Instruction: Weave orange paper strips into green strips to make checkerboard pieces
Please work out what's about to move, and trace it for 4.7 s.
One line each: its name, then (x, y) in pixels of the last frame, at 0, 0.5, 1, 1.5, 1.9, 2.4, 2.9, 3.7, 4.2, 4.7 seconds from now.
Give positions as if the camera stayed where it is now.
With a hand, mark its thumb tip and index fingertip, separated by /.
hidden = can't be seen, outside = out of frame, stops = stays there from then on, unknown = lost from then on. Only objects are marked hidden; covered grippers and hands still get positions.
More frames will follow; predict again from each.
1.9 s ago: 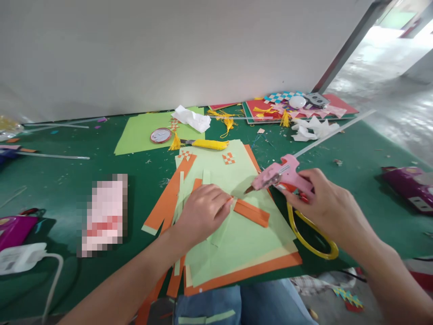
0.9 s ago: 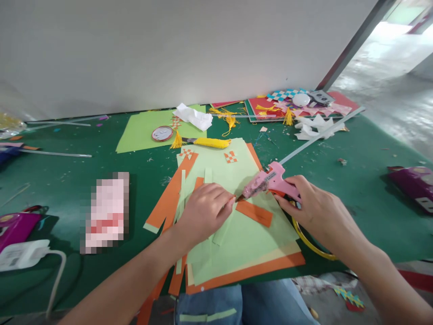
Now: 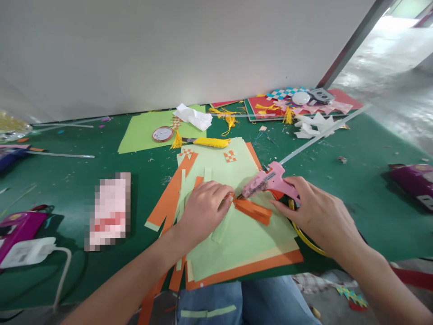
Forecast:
pink hot glue gun: (272, 180) (285, 176) (306, 173) (325, 166) (325, 165) (323, 169) stops
orange and green woven piece with loose strip ends: (232, 200) (233, 199) (234, 199) (233, 198) (234, 199) (232, 200) (236, 206) (230, 208) stops
left hand: (229, 197)/(232, 197) (231, 198)/(233, 199) (238, 202)/(236, 196) (234, 201)/(236, 190) (241, 206)/(238, 184) (228, 206)/(227, 191) (233, 207)/(232, 198) (232, 214)/(234, 199) (236, 220)/(236, 199) (237, 218)/(237, 202)
right hand: (274, 199)/(285, 186) (282, 196)/(297, 184) (298, 191)/(318, 182) (316, 181)/(332, 178) (314, 180)/(332, 175) (292, 193)/(303, 181) (248, 210)/(246, 211) (303, 181)/(293, 192) (238, 220)/(247, 228) (241, 216)/(247, 227)

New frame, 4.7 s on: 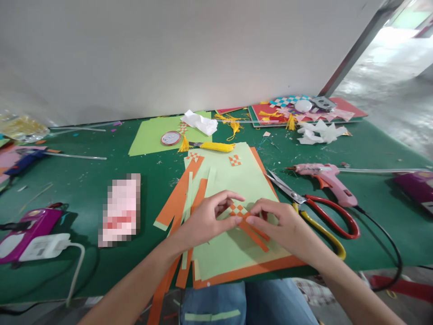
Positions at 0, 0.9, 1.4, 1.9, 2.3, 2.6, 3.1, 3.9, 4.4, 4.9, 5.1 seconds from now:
orange and green woven piece with loose strip ends: (239, 209) (241, 207) (243, 206) (243, 207) (242, 207) (241, 207) (243, 205) (245, 206) (247, 205) (250, 204) (250, 204)
left hand: (243, 217)/(243, 203) (242, 211)/(244, 197) (242, 212)/(242, 198) (243, 213)/(243, 200) (242, 212)/(244, 198) (242, 212)/(243, 193) (243, 213)/(241, 199) (245, 216)/(242, 204) (246, 217)/(243, 204) (246, 215)/(243, 214) (240, 208)/(238, 220)
right hand: (247, 216)/(253, 227) (247, 216)/(257, 228) (244, 218)/(261, 228) (244, 222)/(261, 230) (243, 219)/(265, 226) (243, 217)/(264, 227) (244, 215)/(262, 227) (244, 212)/(258, 224) (246, 209)/(258, 222) (244, 209)/(255, 220) (245, 208)/(255, 219)

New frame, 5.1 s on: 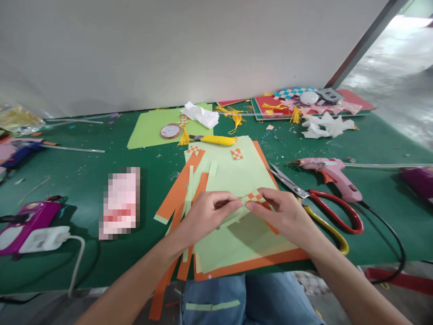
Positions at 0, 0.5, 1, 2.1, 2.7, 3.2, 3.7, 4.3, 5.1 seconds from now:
orange and green woven piece with loose strip ends: (253, 198) (253, 197) (258, 194) (256, 191) (258, 193) (257, 194) (256, 195) (257, 199) (250, 189)
left hand: (243, 202)/(240, 214) (244, 203)/(240, 211) (241, 195)/(242, 208) (246, 202)/(234, 184) (250, 209)/(240, 193) (249, 208)/(234, 201) (248, 208)/(235, 205) (250, 210)/(236, 207) (244, 204)/(226, 199)
right hand: (247, 202)/(258, 213) (247, 200)/(257, 211) (249, 201)/(253, 207) (248, 202)/(245, 203) (247, 205)/(251, 209) (246, 203)/(251, 207) (251, 198)/(254, 206) (261, 190)/(268, 209) (244, 209)/(252, 214)

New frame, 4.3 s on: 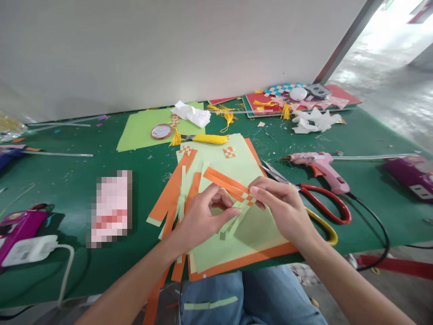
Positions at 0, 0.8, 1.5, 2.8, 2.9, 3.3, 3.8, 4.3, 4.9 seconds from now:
orange and green woven piece with loose strip ends: (247, 197) (241, 187) (242, 187) (254, 190) (255, 190) (255, 191) (258, 187) (270, 180) (258, 221)
left hand: (241, 208)/(227, 206) (235, 203)/(217, 199) (237, 203)/(219, 199) (240, 206)/(229, 182) (240, 204)/(228, 184) (239, 203)/(240, 204) (237, 203)/(237, 209) (235, 200)/(233, 208) (203, 187)/(238, 214)
right hand: (250, 187)/(258, 206) (235, 208)/(243, 212) (236, 206)/(245, 213) (241, 197)/(248, 202) (243, 195)/(251, 203) (242, 200)/(247, 203) (246, 196)/(254, 199) (258, 185)/(265, 192) (258, 213)/(250, 210)

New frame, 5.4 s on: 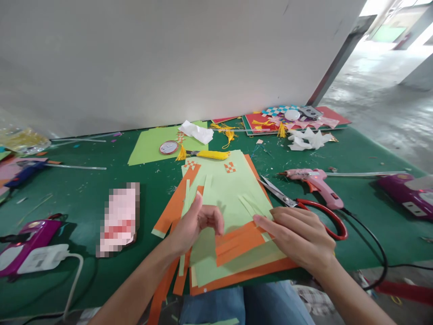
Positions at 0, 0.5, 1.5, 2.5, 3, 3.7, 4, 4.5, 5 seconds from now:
orange and green woven piece with loose strip ends: (260, 229) (263, 234) (231, 185) (254, 217) (239, 213) (238, 210) (238, 209) (238, 207) (240, 205)
left hand: (204, 192)/(221, 235) (257, 226)/(260, 245) (225, 189)/(226, 194) (245, 216)/(247, 224) (224, 218)/(236, 210) (222, 222)/(234, 213) (223, 220)/(234, 213) (231, 217)/(238, 211) (231, 216)/(239, 209)
right hand: (264, 223)/(254, 218) (271, 229)/(253, 220) (280, 239)/(274, 244) (267, 210)/(260, 203) (270, 202)/(258, 199) (273, 224)/(263, 220) (279, 246)/(268, 234) (263, 243)/(258, 228) (269, 239)/(267, 242)

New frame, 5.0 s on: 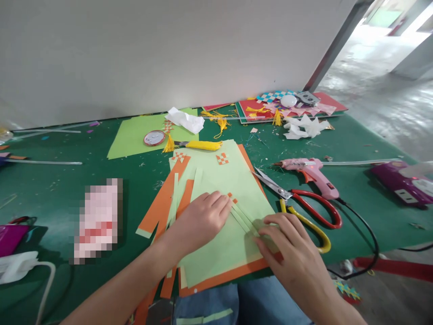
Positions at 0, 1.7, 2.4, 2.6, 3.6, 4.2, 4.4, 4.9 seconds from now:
pink hot glue gun: (311, 168) hidden (272, 182) (267, 182) (266, 182) (268, 180) (267, 180) (297, 178)
left hand: (223, 212)/(231, 203) (232, 203)/(228, 207) (231, 201)/(227, 206) (231, 201)/(228, 207) (231, 201)/(226, 209) (231, 201)/(226, 209) (232, 201)/(227, 208) (225, 201)/(232, 199)

